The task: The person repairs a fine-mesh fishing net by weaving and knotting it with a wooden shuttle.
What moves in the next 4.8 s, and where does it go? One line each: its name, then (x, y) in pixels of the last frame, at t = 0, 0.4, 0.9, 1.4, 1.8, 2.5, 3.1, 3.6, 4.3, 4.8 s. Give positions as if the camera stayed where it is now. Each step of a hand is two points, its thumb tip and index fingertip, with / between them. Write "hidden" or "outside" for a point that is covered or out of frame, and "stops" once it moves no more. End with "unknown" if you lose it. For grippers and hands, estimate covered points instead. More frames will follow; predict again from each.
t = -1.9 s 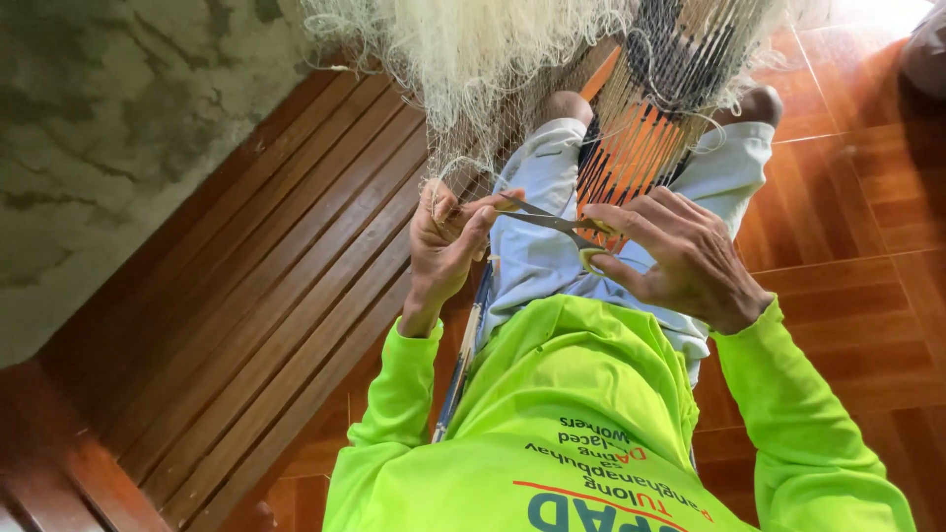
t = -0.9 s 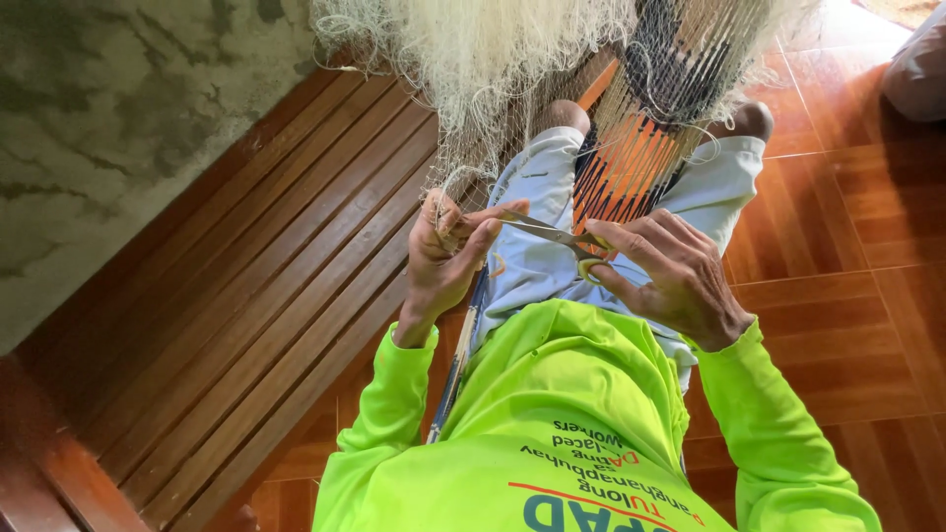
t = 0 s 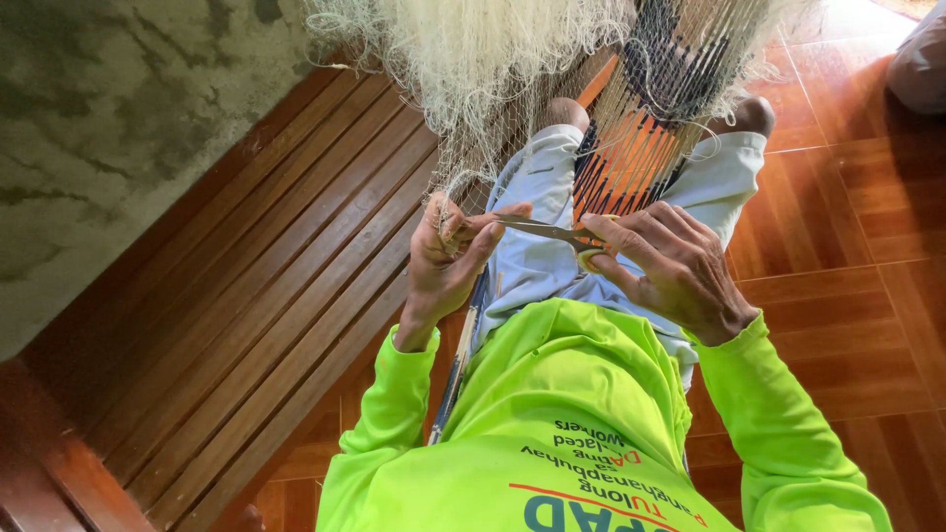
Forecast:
yellow-handled scissors: (568, 236) (571, 235) (558, 282) (537, 280) (557, 265) stops
wooden netting shuttle: hidden hidden hidden hidden (510, 235) (669, 183) (611, 154) (729, 202) (626, 199) (555, 209)
white fine-mesh fishing net: (483, 65) (484, 64) (479, 49) (473, 46) (485, 43) (463, 80) (470, 61) (473, 47) (489, 35) (487, 35)
left hand: (496, 227)/(465, 233) (496, 226)/(461, 229) (459, 182)/(450, 185) (467, 162)/(465, 164) (462, 165)/(466, 168) (452, 164)/(462, 173) (447, 180)/(461, 168) (432, 187)/(452, 188) (439, 196)/(479, 190) (442, 192)/(512, 198)
right hand: (594, 254)/(583, 221) (594, 252)/(586, 222) (561, 284)/(554, 266) (553, 290)/(553, 269) (500, 263)/(499, 213) (660, 195)/(634, 163) (636, 201)/(602, 179) (674, 180)/(673, 170) (641, 195)/(612, 190) (571, 214)/(557, 206)

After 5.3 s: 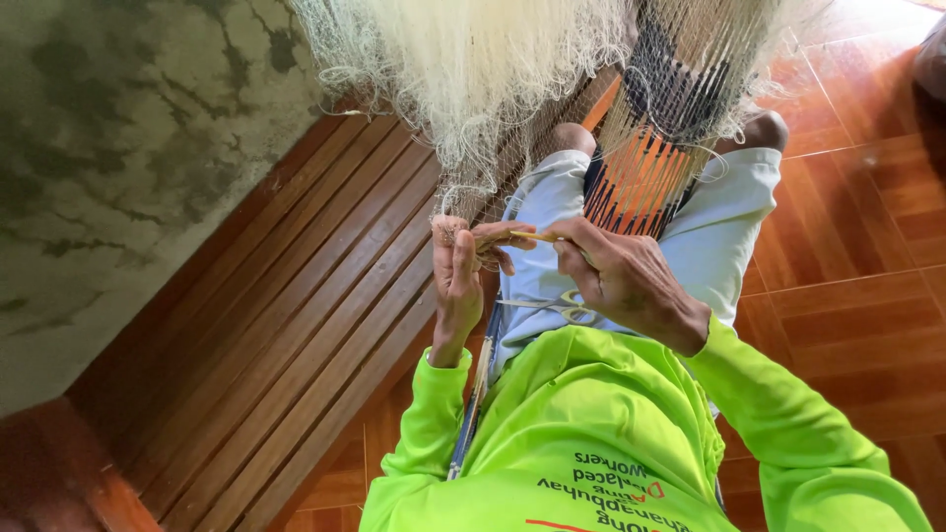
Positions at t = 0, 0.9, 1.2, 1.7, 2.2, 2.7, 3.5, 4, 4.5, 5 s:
wooden netting shuttle: (547, 238) (524, 260) (516, 257) (530, 241) (516, 252) (526, 255) (418, 373) (498, 269) (563, 205) (480, 350)
white fine-mesh fishing net: (479, 77) (492, 77) (491, 77) (491, 77) (491, 74) (488, 63) (497, 75) (496, 80) (488, 95) (493, 89)
left hand: (451, 231)/(524, 225) (478, 246)/(489, 244) (479, 246)/(487, 246) (459, 235)/(481, 228) (467, 240)/(477, 236) (476, 234)/(486, 236) (487, 235)/(483, 235) (500, 235)/(475, 238) (506, 248)/(465, 246) (491, 240)/(455, 245)
right hand: (561, 248)/(549, 237) (542, 249)/(520, 251) (528, 258)/(519, 248) (557, 242)/(539, 232) (528, 255)/(523, 237) (518, 259)/(516, 254) (448, 357)/(417, 362) (503, 268)/(487, 260) (578, 231)/(569, 209) (511, 353)/(495, 343)

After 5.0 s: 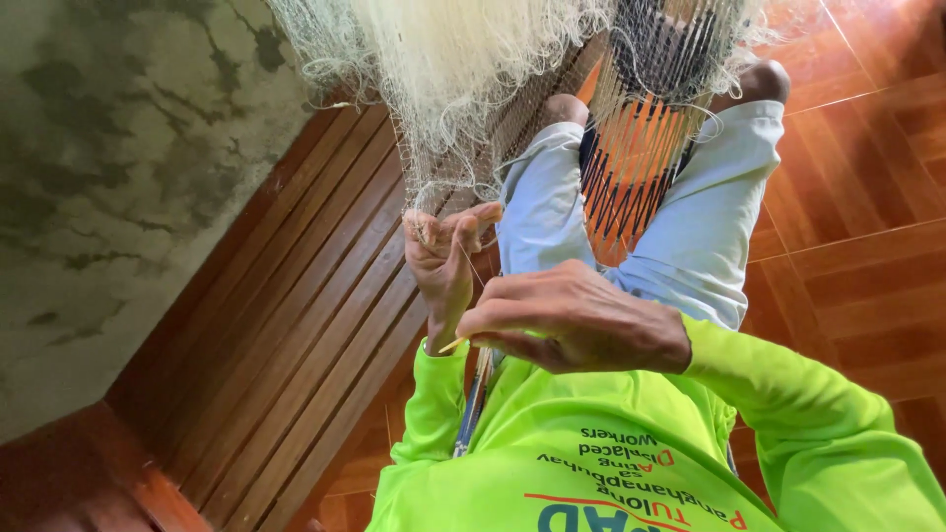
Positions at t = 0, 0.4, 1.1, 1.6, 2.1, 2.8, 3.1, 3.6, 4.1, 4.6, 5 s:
wooden netting shuttle: (457, 341) (501, 243) (497, 228) (501, 234) (519, 273) (529, 268) (530, 287) (519, 292) (517, 310) (515, 327) (538, 325)
left hand: (470, 225)/(436, 232) (467, 227)/(433, 241) (471, 235)/(447, 237) (466, 226)/(448, 245) (443, 227)/(447, 242) (449, 224)/(453, 245) (447, 227)/(452, 248) (474, 217)/(464, 259) (459, 206)/(466, 265) (459, 207)/(469, 252) (457, 204)/(466, 247)
right hand: (490, 342)/(471, 334) (531, 245)/(520, 234) (529, 233)/(509, 223) (506, 244)/(483, 219) (523, 269)/(499, 262) (592, 272)/(565, 254) (568, 234)/(540, 226) (533, 255)/(511, 247) (524, 281)/(502, 272) (516, 300)/(493, 293) (541, 295)/(512, 287)

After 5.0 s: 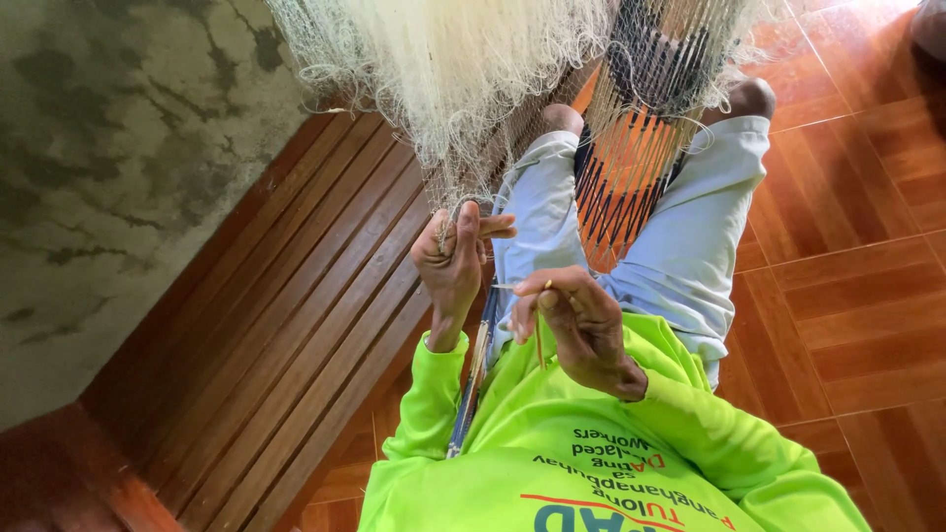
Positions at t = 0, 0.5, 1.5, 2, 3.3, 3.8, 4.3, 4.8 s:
wooden netting shuttle: (540, 325) (559, 301) (516, 234) (554, 237) (484, 290) (474, 332) (461, 389) (452, 376)
left hand: (463, 206)/(470, 248) (477, 237)/(460, 253) (490, 241)/(470, 254) (488, 246)/(476, 253) (500, 248)/(489, 252) (474, 244)/(468, 257) (506, 252)/(470, 263) (506, 248)/(511, 247)
right hand: (543, 295)/(515, 287) (543, 302)/(511, 286) (536, 231)/(524, 232) (528, 227)/(518, 237) (463, 332)/(448, 337) (515, 373)/(502, 377) (479, 363)/(451, 384) (471, 359)/(437, 374)

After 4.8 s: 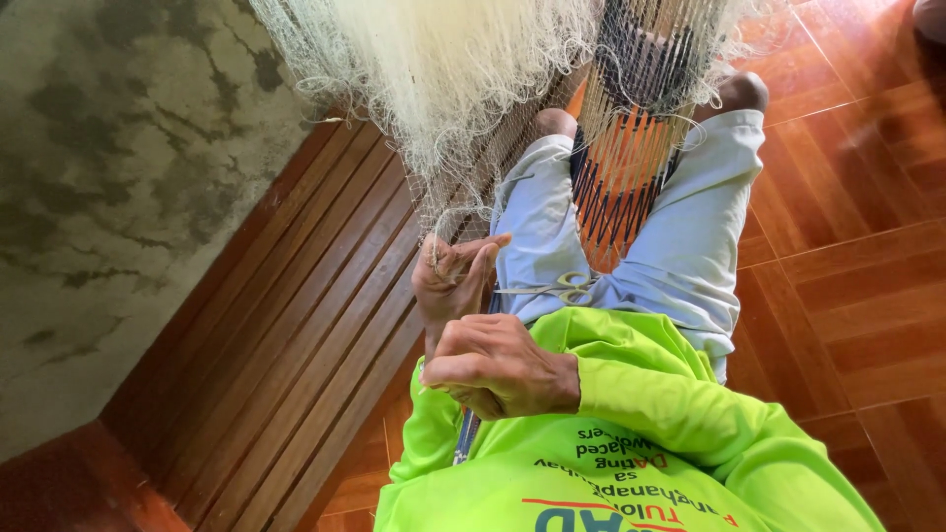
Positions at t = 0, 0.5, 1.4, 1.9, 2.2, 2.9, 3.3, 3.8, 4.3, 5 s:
wooden netting shuttle: (436, 386) (434, 376) (562, 258) (550, 292) (538, 288) (532, 279) (532, 275) (524, 274) (519, 284) (594, 235)
white fine-mesh fishing net: (448, 75) (444, 77) (441, 78) (427, 86) (420, 92) stops
left hand: (494, 253)/(499, 252) (487, 246)/(462, 270) (431, 245)/(432, 253) (419, 246)/(404, 250) (412, 251)/(395, 253) (403, 256)/(387, 259) (403, 262)/(386, 271) (403, 265)/(385, 273) (417, 253)/(396, 260) (407, 248)/(418, 254)
right hand: (455, 368)/(421, 385) (445, 368)/(412, 369) (561, 267)/(538, 248) (554, 270)/(536, 237) (539, 296)/(521, 243) (540, 297)/(517, 253) (533, 296)/(531, 237) (535, 289)/(521, 275) (518, 291)/(529, 312) (608, 246)/(572, 253)

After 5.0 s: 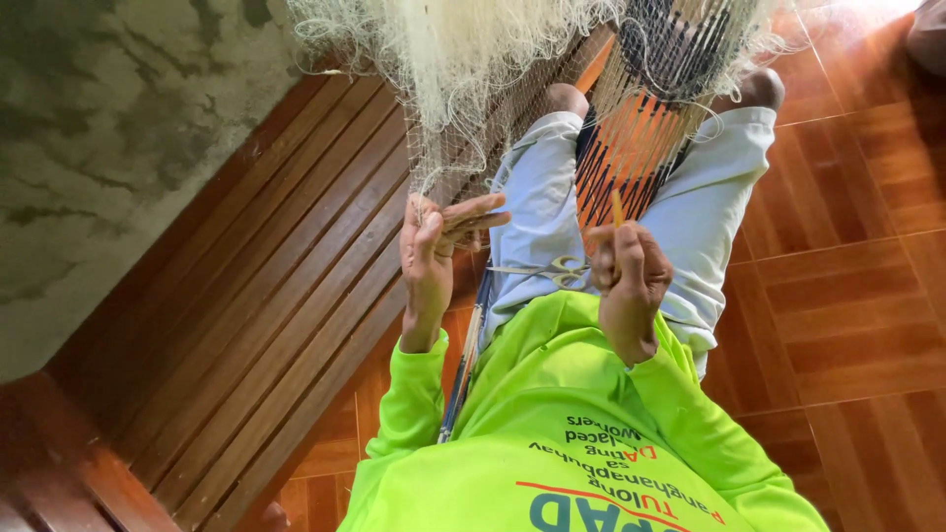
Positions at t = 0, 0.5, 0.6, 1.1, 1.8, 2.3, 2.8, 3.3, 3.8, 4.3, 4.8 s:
wooden netting shuttle: (618, 219) (557, 239) (563, 237) (548, 241) (540, 255) (541, 259) (541, 263) (506, 295) (510, 288) (509, 282) (518, 285)
white fine-mesh fishing net: (458, 50) (449, 50) (449, 51) (450, 51) (449, 54) stops
left hand: (425, 214)/(435, 221) (420, 210)/(394, 221) (419, 213)/(395, 224) (418, 213)/(399, 222) (420, 219)/(396, 231) (418, 218)/(393, 233) (415, 215)/(391, 233) (417, 207)/(393, 226) (412, 210)/(389, 230) (413, 211)/(391, 229) (424, 211)/(399, 230)
right hand: (632, 231)/(593, 236) (568, 260)/(549, 244) (569, 253)/(549, 244) (563, 264)/(552, 222) (554, 268)/(528, 243) (555, 275)/(537, 259) (559, 283)/(527, 264) (523, 317)/(508, 324) (523, 305)/(511, 326) (525, 293)/(510, 298) (519, 290)/(541, 313)

